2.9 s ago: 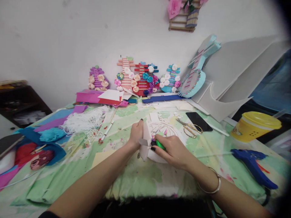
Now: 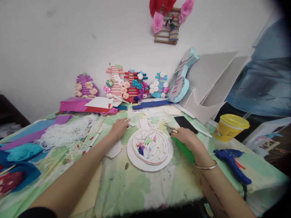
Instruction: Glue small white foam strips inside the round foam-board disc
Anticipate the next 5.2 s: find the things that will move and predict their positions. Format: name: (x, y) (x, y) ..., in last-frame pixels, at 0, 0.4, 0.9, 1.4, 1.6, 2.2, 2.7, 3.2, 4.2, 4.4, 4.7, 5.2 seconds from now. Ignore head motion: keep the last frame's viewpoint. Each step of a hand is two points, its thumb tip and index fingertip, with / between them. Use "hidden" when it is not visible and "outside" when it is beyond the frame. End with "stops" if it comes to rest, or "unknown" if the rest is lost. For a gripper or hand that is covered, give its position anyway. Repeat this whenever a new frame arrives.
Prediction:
gold-handled scissors: (172, 130) (173, 126) (174, 121) (160, 129) (162, 130) (160, 130) (161, 128) (162, 130) (177, 122) (174, 124) stops
small white foam strip: (132, 124) (131, 125) (141, 127) (149, 129) (150, 129) (149, 129) (148, 125) (151, 124) (152, 123) (155, 121) stops
left hand: (126, 126)/(130, 121) (127, 123)/(128, 124) (142, 125)/(140, 126) (148, 128)/(146, 128) (149, 129)/(148, 129) (149, 129)/(148, 127) (148, 123)/(145, 126) (151, 122)/(149, 127) (152, 121)/(152, 124) (155, 119)/(153, 123) (160, 122)/(156, 125) (158, 119)/(155, 123)
right hand: (173, 132)/(177, 134) (175, 133)/(177, 130) (175, 126)/(176, 125) (154, 133)/(160, 136) (153, 131)/(161, 138) (151, 133)/(160, 139) (153, 130)/(160, 138) (152, 131)/(159, 139) (164, 122)/(168, 131) (161, 127)/(168, 133) stops

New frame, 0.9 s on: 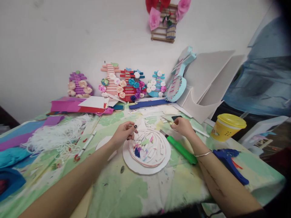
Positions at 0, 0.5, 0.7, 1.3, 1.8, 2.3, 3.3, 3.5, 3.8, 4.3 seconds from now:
gold-handled scissors: (171, 122) (155, 133) (157, 133) (155, 133) (157, 131) (157, 133) (172, 123) (170, 126) stops
small white foam strip: (138, 128) (146, 130) (147, 130) (146, 130) (145, 125) (148, 125) (149, 124) (152, 121) stops
left hand: (139, 126)/(136, 127) (144, 129)/(143, 129) (146, 130)/(144, 129) (146, 130)/(144, 128) (145, 124)/(142, 127) (148, 123)/(146, 127) (148, 122)/(149, 124) (152, 120)/(150, 123) (157, 122)/(153, 126) (155, 120)/(152, 123)
right hand: (172, 126)/(174, 125) (151, 134)/(157, 137) (150, 132)/(158, 139) (148, 135)/(157, 140) (150, 131)/(157, 139) (149, 132)/(156, 140) (161, 122)/(165, 131) (158, 127)/(165, 134) stops

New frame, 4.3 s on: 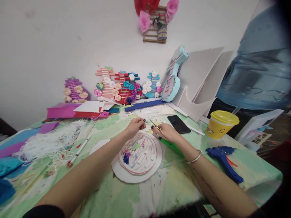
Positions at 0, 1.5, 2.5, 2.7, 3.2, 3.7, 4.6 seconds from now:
green utility knife: (169, 144) (169, 144) (173, 147) (169, 130) (146, 130) (139, 138) (137, 140)
white foam board piece: (98, 146) (98, 146) (95, 145) (94, 145) (113, 129) (111, 132) (113, 136)
gold-handled scissors: (157, 127) (160, 127) (164, 136) stops
left hand: (148, 121)/(145, 125) (148, 127)/(148, 128) unknown
right hand: (150, 127)/(158, 135) (156, 131)/(162, 131) (171, 148)/(171, 143) (166, 131)/(167, 134) (146, 132)/(148, 133) (140, 140)/(142, 140) (138, 142)/(140, 142)

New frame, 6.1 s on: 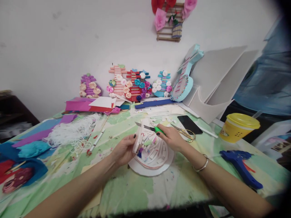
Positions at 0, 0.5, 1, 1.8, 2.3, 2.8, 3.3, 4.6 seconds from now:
green utility knife: (158, 130) (158, 129) (159, 129) (166, 124) (167, 125) (174, 122) (172, 120) (159, 135)
white foam board piece: (138, 137) (140, 137) (137, 137) (145, 140) (141, 142) (143, 138) (140, 144) (134, 142)
left hand: (141, 141)/(139, 139) (141, 139)/(141, 138) (138, 138)/(138, 137) (142, 136)/(143, 129) (141, 137)/(144, 135) (141, 134)/(143, 131) (142, 135)/(144, 136) (138, 131)/(139, 130)
right hand: (156, 133)/(158, 133) (156, 132)/(158, 134) (158, 131)/(160, 133) (159, 128)/(161, 131) (158, 130)/(161, 129) (167, 124)/(168, 123) (167, 124)/(165, 120) (153, 136)/(161, 142)

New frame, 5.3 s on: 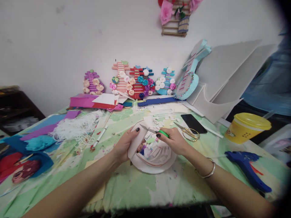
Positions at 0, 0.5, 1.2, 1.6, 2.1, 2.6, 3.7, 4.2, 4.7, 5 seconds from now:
green utility knife: (162, 133) (162, 132) (168, 126) (170, 126) (165, 129) (158, 137) (160, 136) (161, 136) (160, 136) (163, 133)
white foam board piece: (137, 140) (139, 143) (143, 141) (144, 130) (136, 124) (138, 127) (141, 131) (141, 131) (143, 133) (144, 134)
left hand: (141, 130)/(143, 130) (143, 133)/(145, 134) (147, 137)/(149, 135) (142, 131)/(141, 127) (143, 124)/(143, 126) (143, 128)/(145, 129) (146, 136)/(143, 136) (146, 137)/(144, 136) (148, 140)/(147, 137) (147, 137)/(146, 139)
right hand: (156, 134)/(164, 141) (156, 134)/(165, 141) (161, 125)/(164, 134) (158, 131)/(159, 133) (159, 132)/(159, 135) (152, 142)/(162, 142) (153, 138)/(164, 142) (154, 137)/(165, 141) (153, 138)/(164, 142) (156, 134)/(166, 140)

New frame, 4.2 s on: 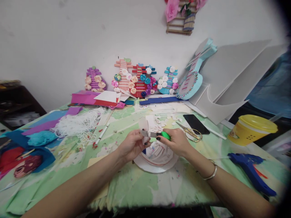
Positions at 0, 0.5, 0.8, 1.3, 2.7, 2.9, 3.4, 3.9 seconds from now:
green utility knife: (164, 135) (164, 136) (166, 132) (164, 134) (168, 131) (170, 127) (174, 122) (172, 124)
white foam board piece: (145, 130) (147, 132) (148, 133) (148, 134) (150, 136) (147, 133) (144, 130) (146, 127)
left hand: (150, 136)/(147, 135) (152, 139)/(150, 136) (151, 136)/(149, 138) (152, 138)/(154, 139) (153, 143)/(149, 143) (152, 138)/(149, 138) (151, 135)/(149, 129) (149, 130)/(149, 129)
right hand: (157, 136)/(168, 141) (156, 137)/(167, 142) (160, 133)/(169, 139) (157, 135)/(169, 140) (162, 130)/(174, 138) (165, 126)/(175, 135) (170, 121)/(171, 128) (170, 122)/(168, 129)

